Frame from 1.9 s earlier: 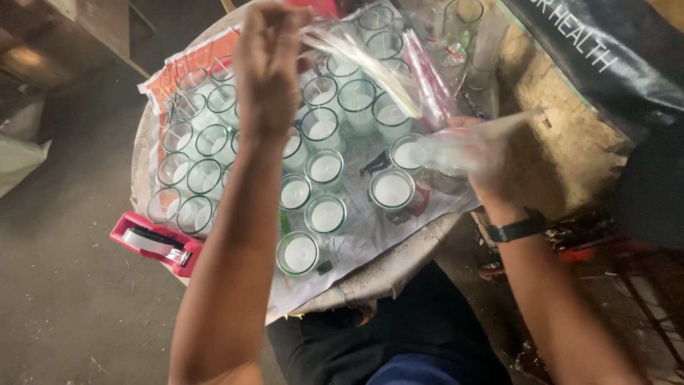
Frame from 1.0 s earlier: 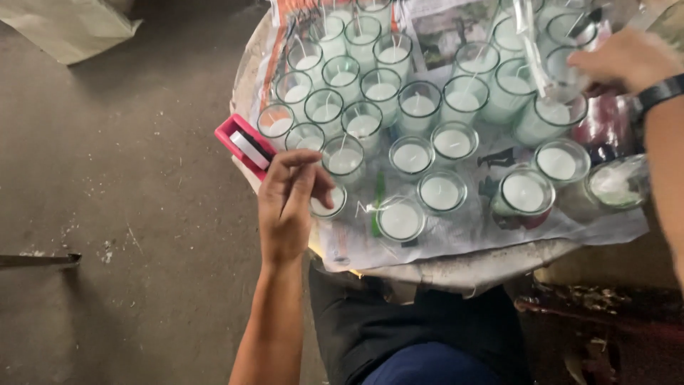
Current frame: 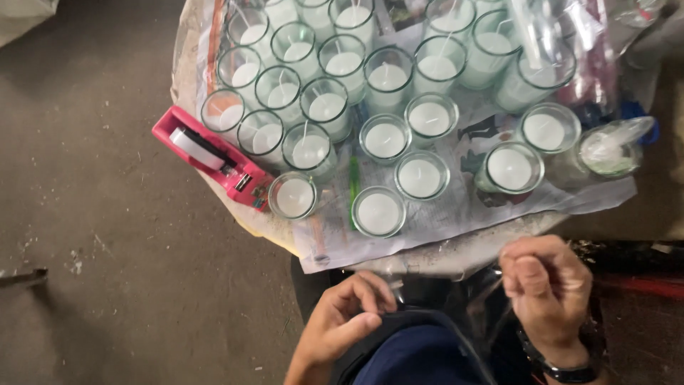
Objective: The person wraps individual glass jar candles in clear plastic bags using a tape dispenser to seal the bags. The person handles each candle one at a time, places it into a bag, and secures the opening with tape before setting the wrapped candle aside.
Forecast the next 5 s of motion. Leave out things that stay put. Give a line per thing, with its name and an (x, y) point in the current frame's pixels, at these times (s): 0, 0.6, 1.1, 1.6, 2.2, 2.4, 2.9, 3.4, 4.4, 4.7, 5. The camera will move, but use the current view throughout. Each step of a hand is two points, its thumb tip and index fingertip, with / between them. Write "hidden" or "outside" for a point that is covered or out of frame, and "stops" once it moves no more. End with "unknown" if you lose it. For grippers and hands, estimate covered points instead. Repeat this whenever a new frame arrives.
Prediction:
small glass jar candle with green label: (378, 213) (385, 206) (427, 246) (416, 231) (426, 233) (423, 231) (414, 239) (414, 248) (405, 248) (405, 270) (403, 272)
single clear plastic bag: (449, 299) (406, 270) (375, 250) (365, 252) (363, 247) (363, 246) (360, 251) (359, 250) (368, 221) (396, 277) (388, 275)
pink tape dispenser: (212, 156) (212, 156) (212, 156) (212, 156) (212, 156) (212, 156) (212, 156) (212, 156) (212, 156) (204, 133) (199, 131)
left hand: (379, 317)/(371, 315) (426, 243)/(446, 214) (335, 220)/(337, 202) (289, 217)/(290, 194) (273, 216)/(271, 192) (276, 215)/(272, 193) (276, 222)/(272, 199) (277, 227)/(273, 208) (374, 277)/(348, 246) (238, 170)/(214, 161) (231, 171)/(211, 161)
right hand: (523, 264)/(510, 266) (383, 240)/(408, 195) (455, 250)/(407, 235) (503, 227)/(406, 224) (459, 259)/(416, 228) (458, 262)/(421, 223) (453, 267)/(423, 222) (457, 273)/(426, 224) (448, 267)/(427, 224) (454, 272)/(429, 236) (454, 269)/(430, 234)

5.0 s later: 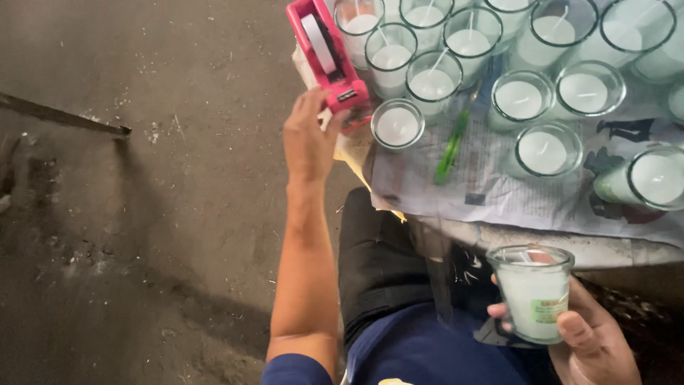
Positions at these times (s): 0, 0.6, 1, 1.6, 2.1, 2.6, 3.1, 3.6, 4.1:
small glass jar candle with green label: (532, 293) (520, 291) (505, 288) (494, 284) (504, 292) (503, 288) (516, 288) (524, 281) (542, 283)
single clear plastic bag: (470, 278) (470, 278) (454, 256) (451, 257) (462, 272) (464, 265) (484, 267) (492, 269) (501, 288)
pink tape dispenser: (329, 58) (322, 59) (349, 66) stops
left hand: (347, 111)/(333, 94) (321, 79)/(329, 88) (332, 131)/(340, 135) (512, 297)/(524, 300) (526, 289)/(528, 272) (537, 302)/(537, 282) (570, 366)/(550, 261) (540, 380)/(552, 297) (485, 322)/(470, 245)
right hand: (563, 307)/(533, 256) (547, 300)/(520, 254) (536, 300)/(504, 252) (503, 297)/(489, 251) (521, 307)/(494, 252) (523, 311)/(506, 250) (511, 310)/(518, 241) (555, 304)/(523, 246) (581, 293)/(531, 246)

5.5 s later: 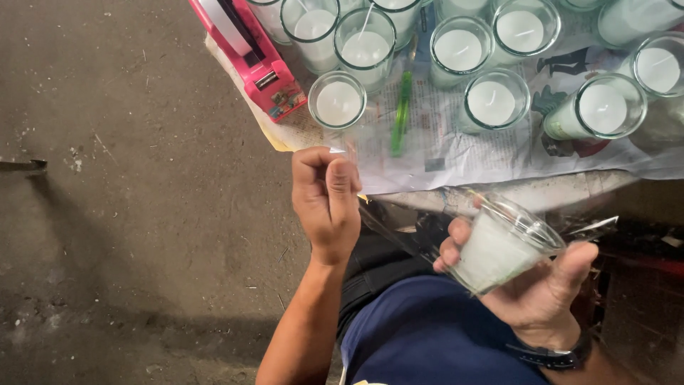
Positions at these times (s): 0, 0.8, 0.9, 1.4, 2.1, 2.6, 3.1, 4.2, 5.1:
small glass jar candle with green label: (499, 246) (497, 246) (496, 248) (503, 252) (510, 240) (499, 244) (480, 245) (494, 234) (491, 245)
single clear plastic bag: (449, 214) (453, 215) (462, 214) (475, 184) (489, 183) (485, 178) (494, 189) (512, 188) (486, 221)
left hand: (336, 161)/(340, 165) (356, 156)/(351, 164) (365, 157)/(355, 159) (386, 147)/(369, 122) (402, 151)/(400, 133) (407, 151)/(404, 127) (443, 154)/(445, 127) (457, 195)/(440, 156) (461, 224)/(454, 221)
right hand: (592, 253)/(483, 212) (578, 241)/(473, 209) (576, 240)/(475, 212) (589, 256)/(478, 206) (564, 241)/(490, 189) (550, 251)/(474, 195) (528, 251)/(465, 197) (489, 251)/(472, 204) (481, 282)/(490, 230)

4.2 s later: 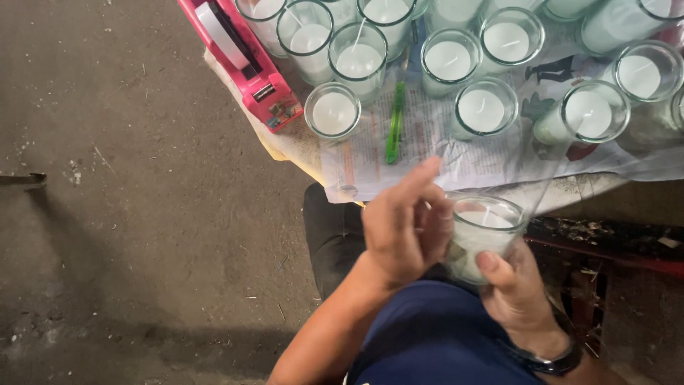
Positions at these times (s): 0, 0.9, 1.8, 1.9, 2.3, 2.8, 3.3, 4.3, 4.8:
small glass jar candle with green label: (483, 237) (482, 249) (508, 235) (517, 241) (513, 239) (529, 251) (528, 240) (521, 256) (517, 255)
single clear plastic bag: (497, 192) (475, 225) (516, 195) (534, 191) (536, 197) (547, 211) (531, 212) (519, 222) (524, 211)
left hand: (444, 201)/(426, 163) (449, 228)/(442, 226) (469, 236)/(451, 243) (472, 238)/(453, 246) (471, 249)/(454, 257) (446, 227)/(438, 233) (427, 209)/(422, 218) (431, 207)/(423, 215) (439, 198)/(431, 202)
right hand: (478, 254)/(462, 209) (473, 285)/(481, 233) (532, 255)/(487, 204) (545, 254)/(486, 210) (564, 241)/(483, 204) (597, 260)/(504, 212) (601, 237)/(510, 202) (597, 255)/(495, 218) (584, 263)/(491, 210)

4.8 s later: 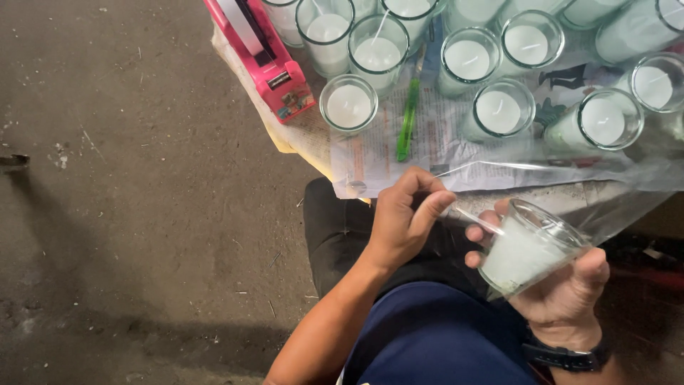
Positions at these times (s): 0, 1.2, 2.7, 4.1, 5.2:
small glass jar candle with green label: (528, 250) (508, 229) (532, 241) (520, 246) (528, 234)
single clear plastic bag: (534, 209) (524, 193) (545, 191) (510, 190) (492, 184)
left hand: (449, 194)/(439, 198) (481, 207)/(472, 209) (508, 255)/(485, 246) (459, 182)/(449, 191) (404, 134)/(394, 146)
right hand: (597, 258)/(501, 206) (546, 235)/(503, 188) (607, 214)/(497, 194) (568, 222)/(478, 202) (592, 213)/(517, 187)

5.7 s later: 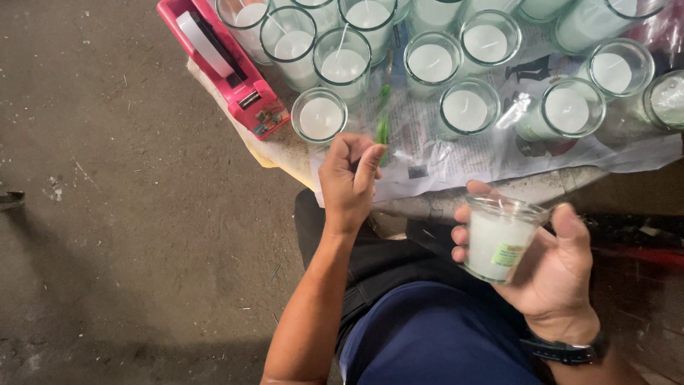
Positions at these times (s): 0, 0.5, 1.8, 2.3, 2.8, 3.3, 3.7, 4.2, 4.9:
small glass jar candle with green label: (500, 238) (498, 245) (468, 251) (468, 250) (464, 242) (488, 235) (495, 234) (486, 240) (486, 232)
single clear plastic bag: (470, 187) (467, 195) (474, 197) (469, 193) (477, 193) (489, 181) (486, 182) (474, 180) (455, 165)
left hand: (380, 145)/(369, 155) (381, 142)/(373, 152) (431, 144)/(406, 134) (444, 150)/(417, 136) (453, 161)/(427, 140) (448, 246)/(438, 220) (430, 241)/(433, 217) (435, 214)/(425, 212) (458, 213)/(447, 210)
right hand: (569, 210)/(472, 187) (549, 235)/(471, 199) (538, 225)/(438, 207) (521, 236)/(433, 210) (505, 249)/(432, 222) (518, 229)/(457, 217) (518, 233)/(474, 207) (524, 237)/(451, 217) (519, 200)/(448, 213)

